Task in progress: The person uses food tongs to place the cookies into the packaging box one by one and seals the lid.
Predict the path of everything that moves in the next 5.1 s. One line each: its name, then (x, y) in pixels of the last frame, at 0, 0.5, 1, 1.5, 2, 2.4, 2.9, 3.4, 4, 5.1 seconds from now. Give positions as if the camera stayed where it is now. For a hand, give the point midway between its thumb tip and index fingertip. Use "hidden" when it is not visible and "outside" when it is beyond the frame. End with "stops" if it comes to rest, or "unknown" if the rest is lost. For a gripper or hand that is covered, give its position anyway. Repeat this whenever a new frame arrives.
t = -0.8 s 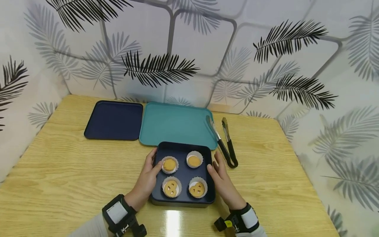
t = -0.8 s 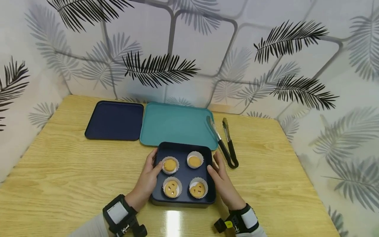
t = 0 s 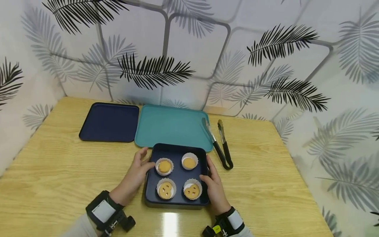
dark blue square box lid: (110, 122) (110, 123) (111, 123) (104, 114) (125, 104) (184, 153) (193, 186) (188, 166) (179, 173) (175, 176)
left hand: (154, 150) (104, 111) (95, 117) (87, 107) (107, 102) (151, 146) (175, 179) (167, 151) (163, 154) (162, 157)
right hand: (204, 161) (203, 160) (203, 161) (203, 160) (203, 161) (210, 157) (221, 159) (214, 160) (202, 163) (199, 164)

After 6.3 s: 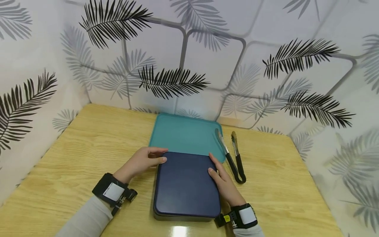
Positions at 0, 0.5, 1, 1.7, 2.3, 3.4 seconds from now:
left hand: (170, 152) (170, 151) (170, 151) (169, 151) (178, 179) unknown
right hand: (209, 157) (207, 157) (208, 157) (207, 157) (198, 176) unknown

